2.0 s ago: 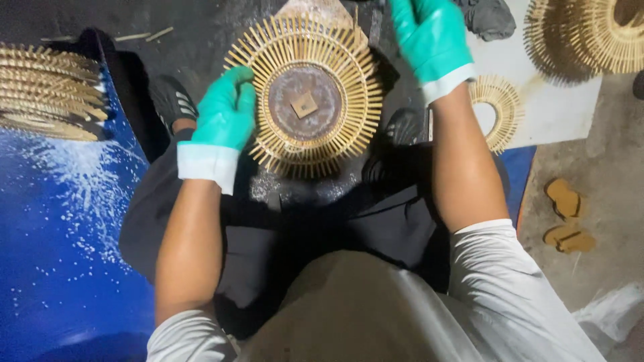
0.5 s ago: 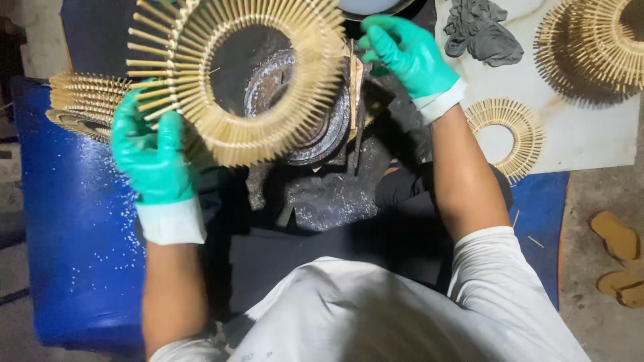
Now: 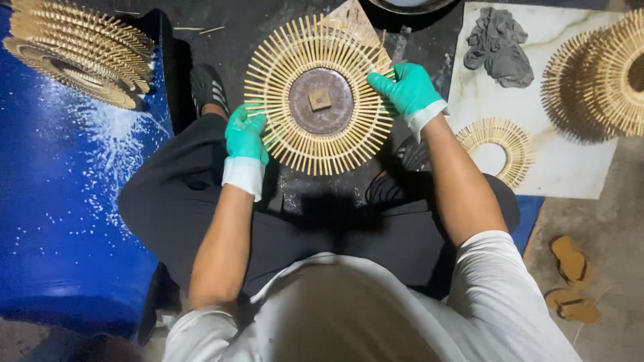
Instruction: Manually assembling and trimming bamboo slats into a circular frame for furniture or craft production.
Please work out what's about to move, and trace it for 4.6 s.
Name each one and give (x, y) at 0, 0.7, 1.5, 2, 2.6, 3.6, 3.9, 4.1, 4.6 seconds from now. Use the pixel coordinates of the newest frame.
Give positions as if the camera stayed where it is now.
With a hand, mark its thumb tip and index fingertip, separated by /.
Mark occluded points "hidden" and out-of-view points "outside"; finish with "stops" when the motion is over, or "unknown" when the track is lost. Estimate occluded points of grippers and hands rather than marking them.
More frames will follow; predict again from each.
spoked bamboo ring frame: (320, 97) (314, 93) (306, 108) (319, 88) (263, 84) (313, 108) (315, 115) (315, 117) (322, 118)
round brown wooden disc: (321, 102) (328, 99) (323, 112) (333, 95) (316, 101) (315, 108) (323, 112) (322, 114) (320, 108)
left hand: (264, 117)/(257, 102) (326, 145)/(327, 73) (306, 126)/(308, 98) (312, 103)/(313, 78) (234, 97)/(251, 81) (282, 108)/(244, 64) (266, 100)/(232, 74) (273, 101)/(247, 83) (293, 89)/(283, 82)
right hand: (368, 78)/(374, 84) (364, 88)/(384, 86) (395, 67)/(406, 73) (375, 81)/(388, 89) (381, 55)/(354, 69) (396, 94)/(403, 114) (382, 115)/(381, 140) (375, 112)/(374, 133) (363, 66)/(379, 80)

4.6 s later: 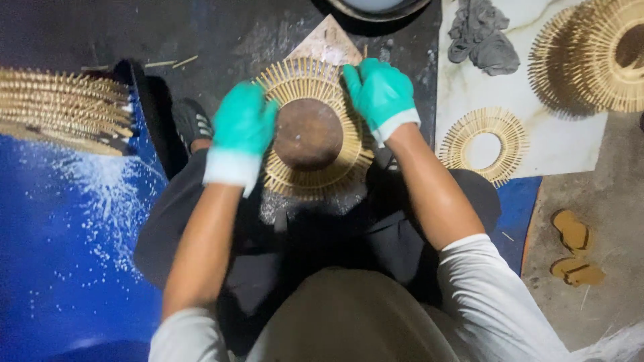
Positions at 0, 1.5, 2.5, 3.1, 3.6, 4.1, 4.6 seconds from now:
spoked bamboo ring frame: (308, 129) (320, 141) (321, 133) (325, 137) (324, 140) (321, 140) (322, 146)
round brown wooden disc: (307, 134) (320, 148) (323, 139) (325, 143) (324, 142) (320, 143) (322, 151)
left hand: (274, 102)/(262, 95) (313, 135)/(283, 93) (319, 125)/(297, 78) (315, 140)/(290, 82) (316, 138)/(276, 87) (301, 142)/(266, 105) (316, 153)/(282, 98)
right hand: (345, 69)/(363, 81) (312, 90)/(333, 89) (337, 84)/(356, 86) (348, 90)/(368, 93) (364, 85)/(385, 97) (373, 73)/(388, 89) (348, 97)/(364, 105)

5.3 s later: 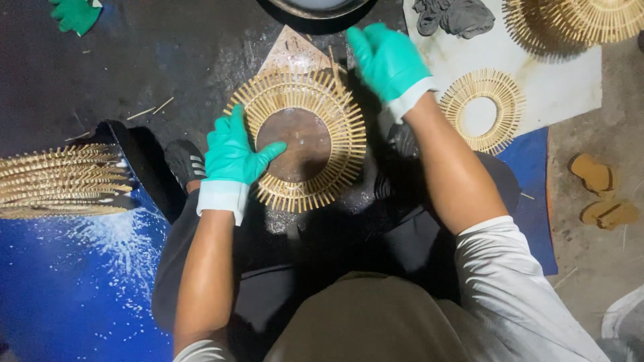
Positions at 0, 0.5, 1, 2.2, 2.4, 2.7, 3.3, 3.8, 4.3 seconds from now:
spoked bamboo ring frame: (295, 140) (295, 124) (284, 109) (285, 116) (289, 118) (285, 120) (273, 112) (261, 115) (263, 116)
round brown wooden disc: (294, 145) (293, 127) (282, 115) (287, 122) (292, 122) (288, 124) (275, 116) (259, 117) (262, 118)
long dark metal knife: (346, 57) (346, 57) (346, 57) (346, 57) (346, 57) (346, 57) (346, 57) (331, 93) (355, 104)
left hand: (283, 150)/(235, 107) (244, 124)/(224, 122) (226, 115)/(204, 101) (286, 132)/(227, 90) (289, 134)/(228, 96) (286, 134)/(227, 95) (276, 124)/(223, 90) (284, 140)/(240, 98) (276, 149)/(264, 101)
right hand: (354, 34)/(369, 48) (382, 6)/(393, 21) (413, 17)/(418, 24) (299, 64)/(321, 65) (303, 60)/(327, 60) (304, 70)/(323, 73) (341, 43)/(352, 57) (331, 115)/(336, 117) (350, 102)/(347, 108)

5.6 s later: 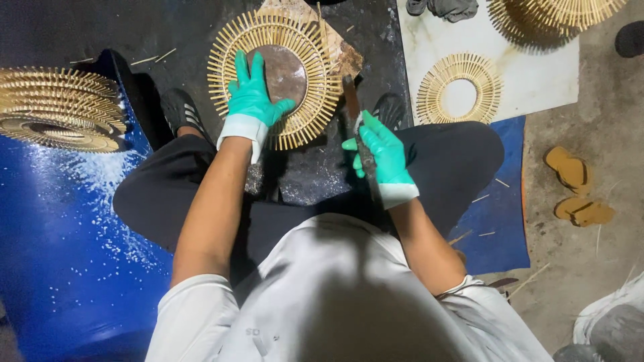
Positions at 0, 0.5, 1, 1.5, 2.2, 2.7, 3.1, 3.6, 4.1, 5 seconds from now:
long dark metal knife: (362, 141) (363, 146) (356, 150) (355, 145) (356, 134) (353, 138) (346, 132) (350, 147) (353, 144) (380, 162)
left hand: (291, 108)/(257, 54) (287, 119)/(269, 57) (286, 119)/(274, 61) (288, 118)/(269, 64) (289, 110)/(251, 68) (287, 106)/(259, 55) (286, 112)/(272, 55) (283, 114)/(283, 63) (294, 104)/(273, 52) (288, 114)/(270, 64)
right hand: (364, 131)/(362, 114) (362, 135)/(358, 118) (358, 138)/(350, 124) (358, 135)/(352, 119) (364, 120)/(364, 113) (342, 121)/(336, 103) (335, 120)/(330, 108) (338, 127)/(333, 117) (333, 125)/(330, 114) (340, 135)/(335, 119)

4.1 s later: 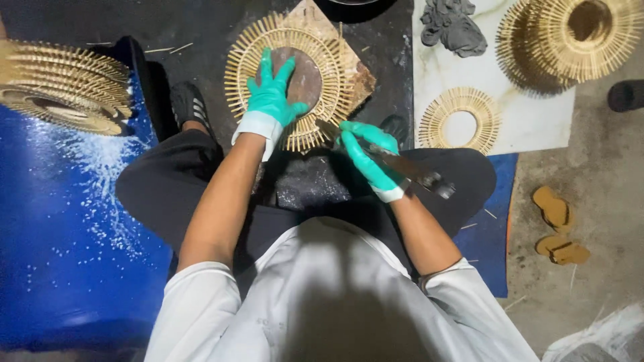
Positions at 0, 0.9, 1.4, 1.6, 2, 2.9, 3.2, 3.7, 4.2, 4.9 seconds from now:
spoked bamboo ring frame: (289, 82) (289, 91) (290, 93) (289, 94) (290, 92) (288, 96) stops
round brown wooden disc: (288, 82) (287, 91) (288, 92) (286, 94) (287, 93) (288, 96) stops
long dark metal knife: (385, 158) (391, 169) (408, 171) (413, 168) (397, 163) (371, 168) (365, 166) (367, 166) (366, 164) (385, 165)
left hand: (305, 113)/(292, 61) (298, 122)/(288, 72) (284, 123)/(294, 89) (299, 120)/(272, 70) (297, 125)/(277, 68) (293, 131)/(284, 78) (301, 126)/(273, 77) (292, 128)/(274, 75) (298, 132)/(253, 95) (286, 133)/(259, 80)
right hand: (346, 138)/(344, 127) (352, 148)/(350, 132) (361, 143)/(358, 129) (369, 135)/(370, 124) (392, 124)/(392, 105) (366, 148)/(360, 138) (361, 150)/(356, 138) (363, 151)/(359, 141) (364, 150)/(357, 141) (384, 133)/(383, 121)

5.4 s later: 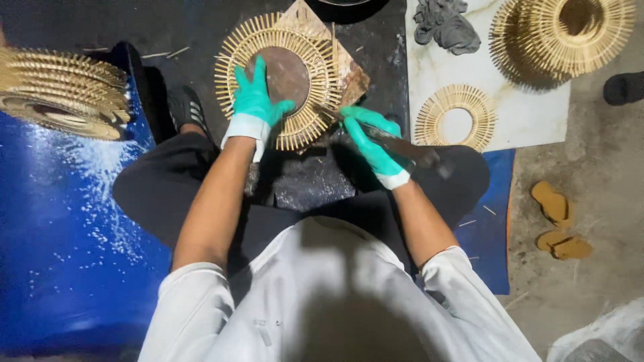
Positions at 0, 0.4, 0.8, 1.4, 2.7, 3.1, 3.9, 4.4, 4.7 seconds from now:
spoked bamboo ring frame: (277, 80) (280, 82) (289, 83) (291, 72) (291, 64) (284, 76) (287, 71) (292, 65) (292, 63)
round brown wooden disc: (277, 81) (279, 83) (288, 85) (289, 79) (295, 68) (286, 82) (287, 76) (291, 70) (292, 68)
long dark metal knife: (384, 141) (385, 139) (398, 83) (351, 49) outside stops
left hand: (292, 109)/(257, 56) (292, 111)/(264, 56) (275, 88)/(251, 59) (257, 50)/(244, 54) (240, 54)/(236, 56) (255, 44)/(243, 49) (280, 69)/(248, 29) (268, 63)/(242, 31) (275, 74)/(232, 26)
right hand: (348, 124)/(345, 111) (353, 121)/(350, 110) (384, 80)/(396, 97) (368, 34)/(380, 50) outside (260, 30)/(274, 23) (304, 27)/(326, 35) outside/(337, 10) (318, 22)/(339, 25)

